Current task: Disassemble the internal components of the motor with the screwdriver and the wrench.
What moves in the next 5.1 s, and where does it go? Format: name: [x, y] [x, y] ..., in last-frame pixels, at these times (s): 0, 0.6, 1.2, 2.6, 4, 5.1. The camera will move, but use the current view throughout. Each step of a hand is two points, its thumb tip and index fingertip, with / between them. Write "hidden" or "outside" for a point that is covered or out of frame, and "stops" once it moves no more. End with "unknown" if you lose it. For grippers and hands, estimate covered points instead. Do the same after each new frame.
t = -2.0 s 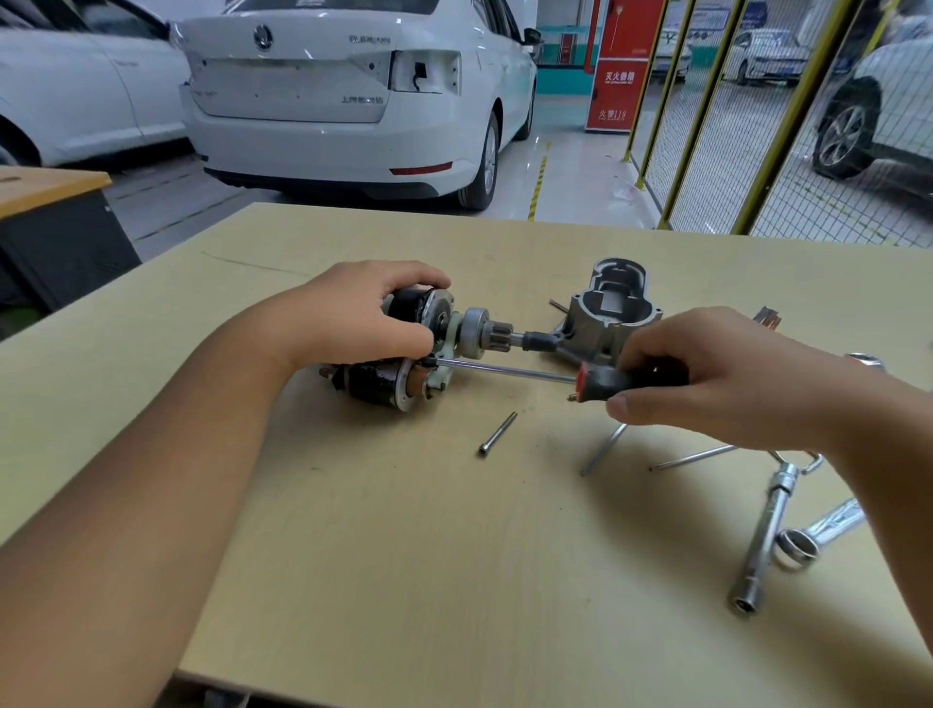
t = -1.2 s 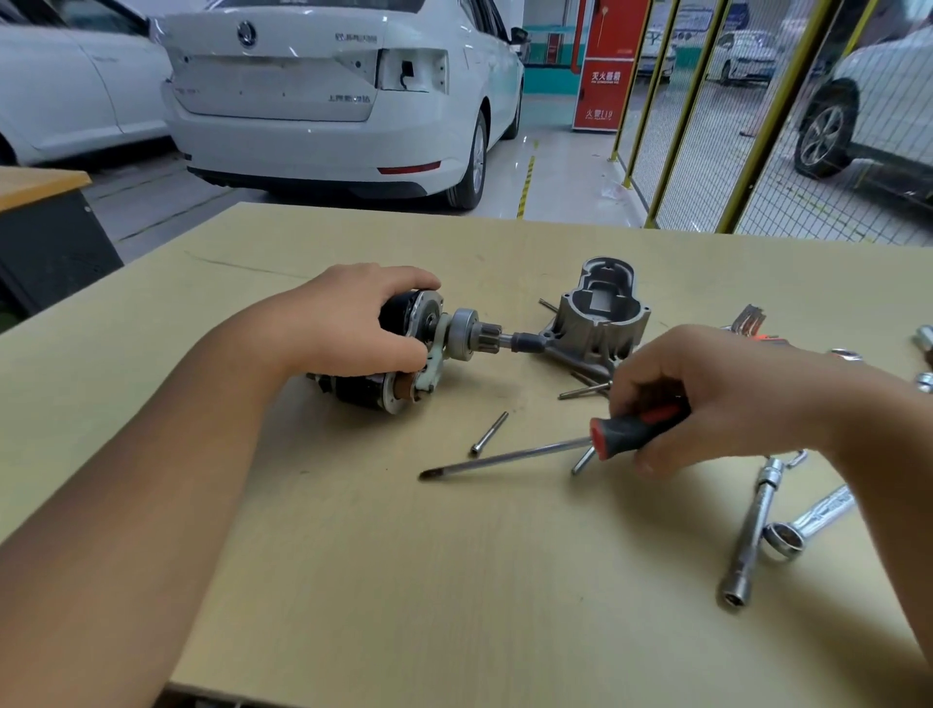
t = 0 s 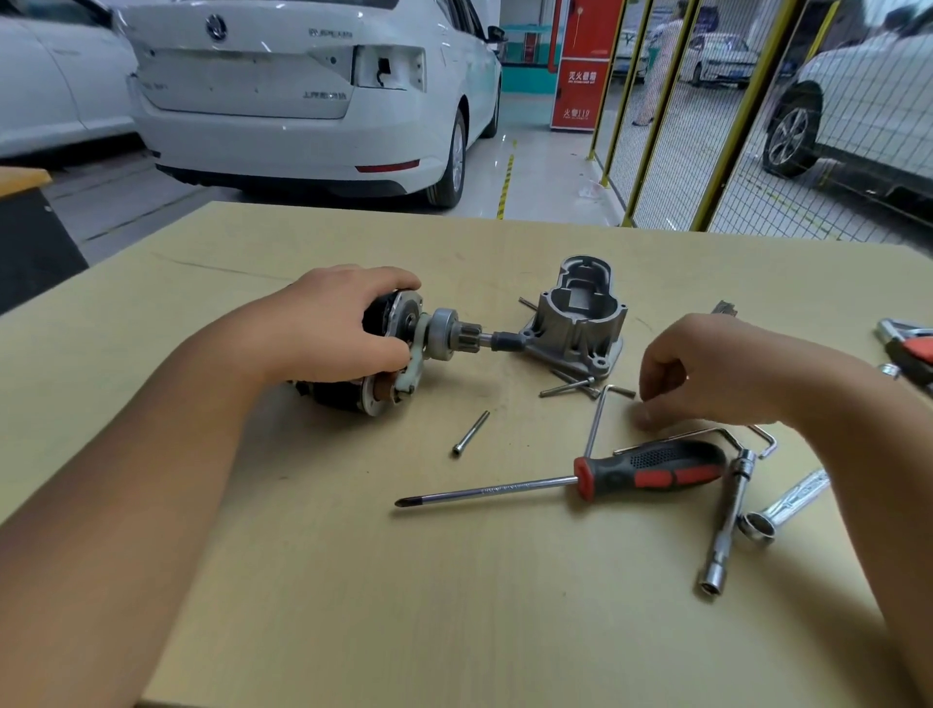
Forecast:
silver L-shaped hex key: [598, 416] [594, 413] [543, 398] [465, 371] [463, 373] [591, 414]
left hand: [396, 344]/[423, 276] [397, 344]/[423, 279] [414, 343]/[420, 280] [407, 363]/[427, 283] [407, 369]/[421, 364] [394, 362]/[416, 353]
right hand: [631, 417]/[652, 406] [626, 373]/[619, 375] [598, 373]/[568, 352] [485, 361]/[499, 384] [471, 369]/[492, 387] [707, 398]/[726, 397]

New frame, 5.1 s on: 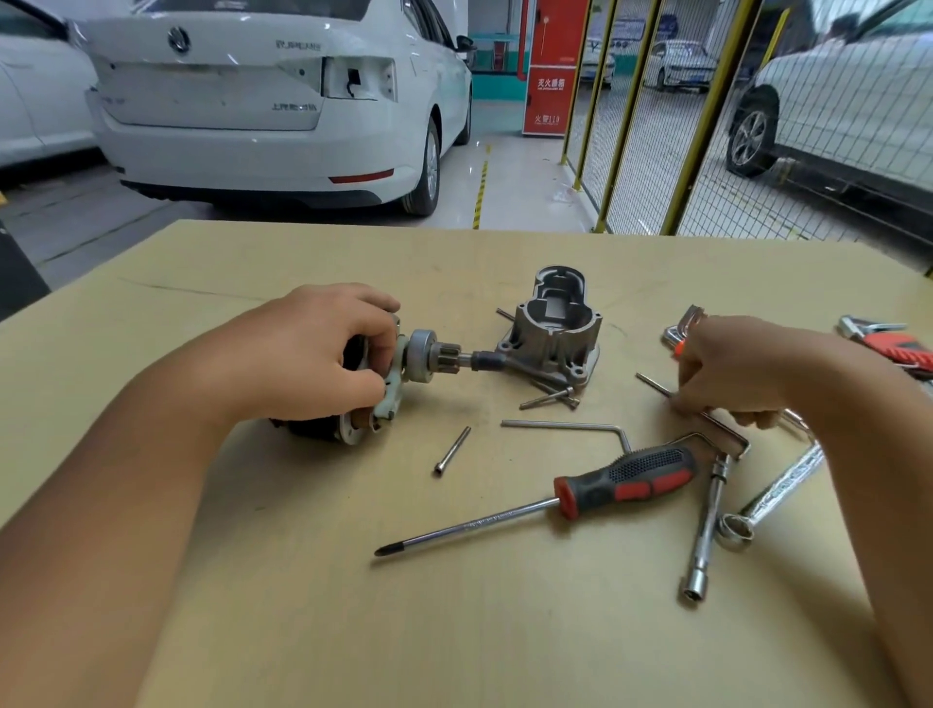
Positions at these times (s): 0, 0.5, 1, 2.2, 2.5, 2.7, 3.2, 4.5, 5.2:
silver L-shaped hex key: [682, 438] [682, 438] [637, 424] [438, 398] [436, 394] [435, 393] [433, 396] [427, 396] [450, 389]
left hand: [369, 383]/[391, 373] [371, 381]/[395, 368] [368, 380]/[393, 371] [389, 372]/[412, 366] [385, 372]/[406, 372] [385, 371]/[406, 375] [385, 383]/[406, 392] [396, 396]/[404, 405] [394, 396]/[399, 402]
right hand: [683, 402]/[701, 401] [675, 396]/[686, 396] [677, 438]/[681, 431] [460, 388]/[459, 407] [454, 387]/[452, 403] [452, 385]/[451, 403] [446, 387]/[449, 408] [449, 392]/[451, 409] [482, 385]/[492, 431]

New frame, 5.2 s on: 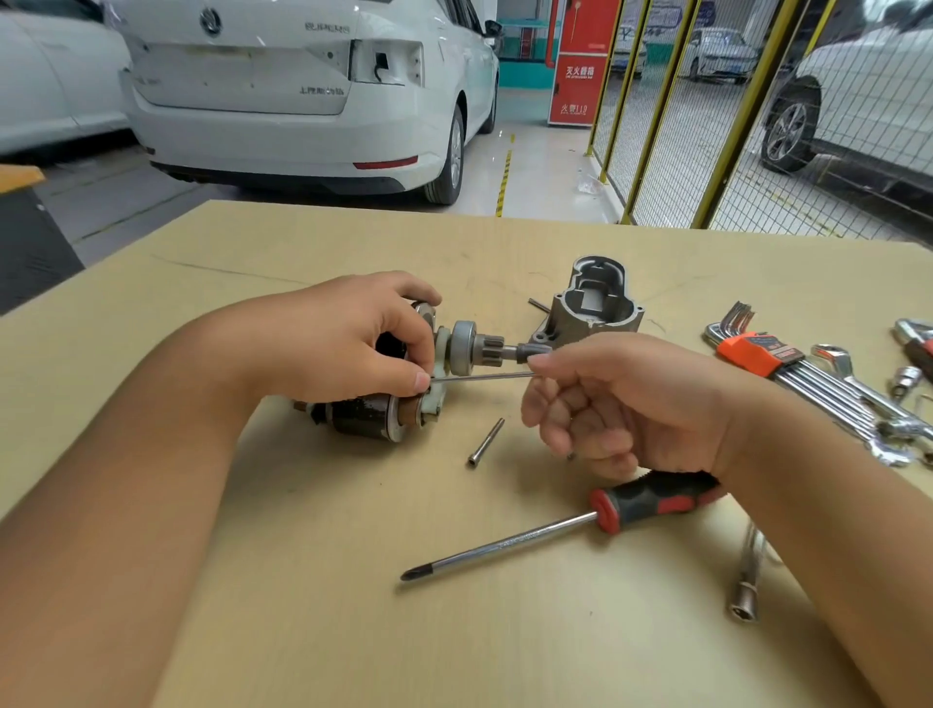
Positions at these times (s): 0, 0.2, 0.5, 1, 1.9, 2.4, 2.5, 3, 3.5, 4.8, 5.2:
silver L-shaped hex key: [499, 377] [496, 374] [494, 382] [492, 386] [493, 380] [494, 389] [493, 384] [493, 381] [493, 395] [490, 393] [488, 387]
left hand: [430, 382]/[436, 389] [427, 383]/[433, 390] [430, 382]/[432, 395] [431, 383]/[434, 392] [425, 384]/[421, 396] [424, 384]/[421, 396] [424, 383]/[421, 397] [424, 383]/[425, 394] [425, 385]/[429, 393] [419, 386]/[420, 400] [418, 385]/[413, 399]
right hand: [524, 375]/[533, 422] [518, 397]/[528, 420] [503, 352]/[516, 429] [509, 376]/[545, 406] [520, 412]/[546, 417] [513, 356]/[542, 446] [510, 361]/[540, 440] [509, 356]/[544, 427] [513, 377]/[552, 409] [513, 421]/[550, 418] [512, 353]/[536, 443]

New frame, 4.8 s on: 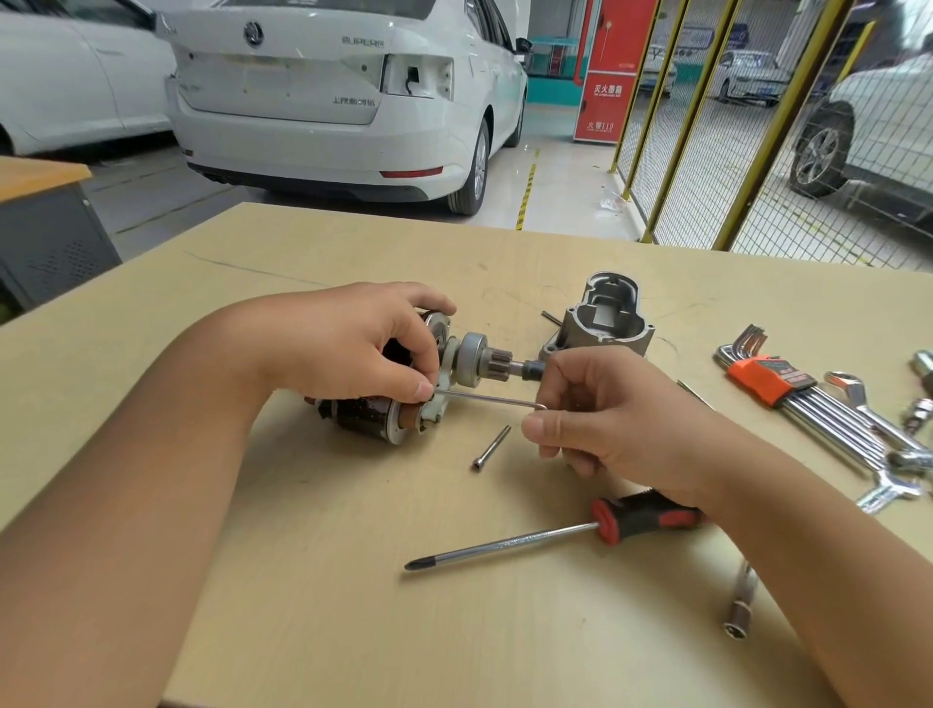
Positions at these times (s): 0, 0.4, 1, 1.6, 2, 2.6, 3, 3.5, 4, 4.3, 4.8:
silver L-shaped hex key: [497, 400] [496, 394] [496, 408] [483, 435] [488, 410] [487, 410] [488, 399] stops
right hand: [519, 428]/[554, 428] [521, 363]/[540, 451] [523, 405]/[557, 433] [507, 475]/[529, 463] [515, 419]/[521, 420] [520, 413]/[521, 427] [525, 403]/[525, 417] [524, 405]/[527, 422] [523, 406]/[526, 423] [525, 402]/[528, 420] [525, 397]/[526, 415]

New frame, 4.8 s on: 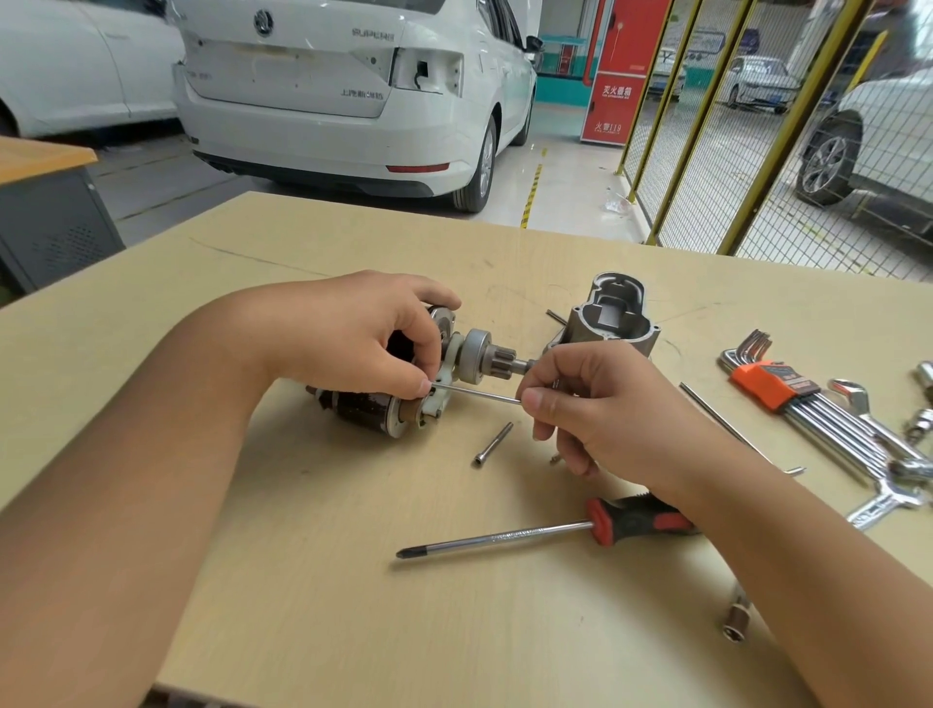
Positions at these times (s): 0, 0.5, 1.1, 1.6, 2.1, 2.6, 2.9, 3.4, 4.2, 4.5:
right hand: [530, 394]/[530, 412] [530, 402]/[528, 415] [534, 356]/[527, 437] [527, 417]/[553, 432] [532, 358]/[548, 443] [521, 407]/[562, 412] [529, 357]/[532, 448] [523, 416]/[562, 417] [521, 392]/[558, 401] [535, 344]/[532, 434]

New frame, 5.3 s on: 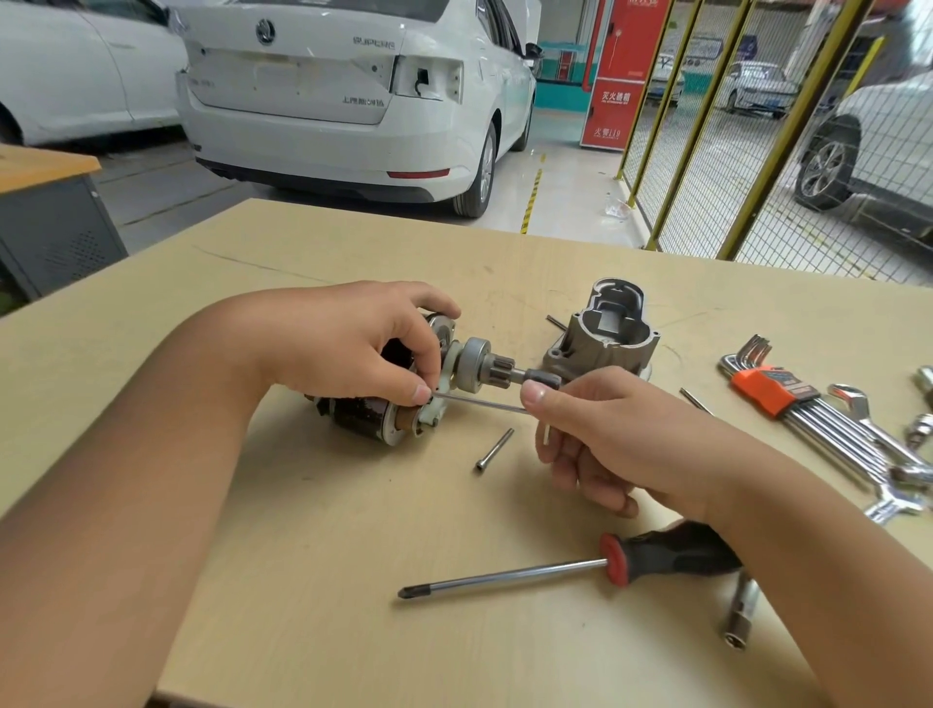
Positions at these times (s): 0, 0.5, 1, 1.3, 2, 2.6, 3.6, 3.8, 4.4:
silver L-shaped hex key: [497, 406] [494, 407] [497, 384] [501, 386] [497, 401] [499, 393] [494, 408] [492, 394] [522, 337]
left hand: [430, 396]/[431, 405] [430, 396]/[433, 407] [427, 396]/[429, 403] [428, 396]/[430, 405] [426, 397]/[429, 404] [428, 399]/[430, 399] [423, 391]/[436, 410] [422, 377]/[428, 398] [432, 385]/[419, 394]
right hand: [517, 384]/[548, 457] [520, 400]/[565, 398] [522, 401]/[529, 384] [516, 431]/[519, 414] [534, 400]/[536, 390] [529, 415]/[526, 399] [520, 418]/[541, 429] [530, 397]/[548, 412] [563, 347]/[576, 369]

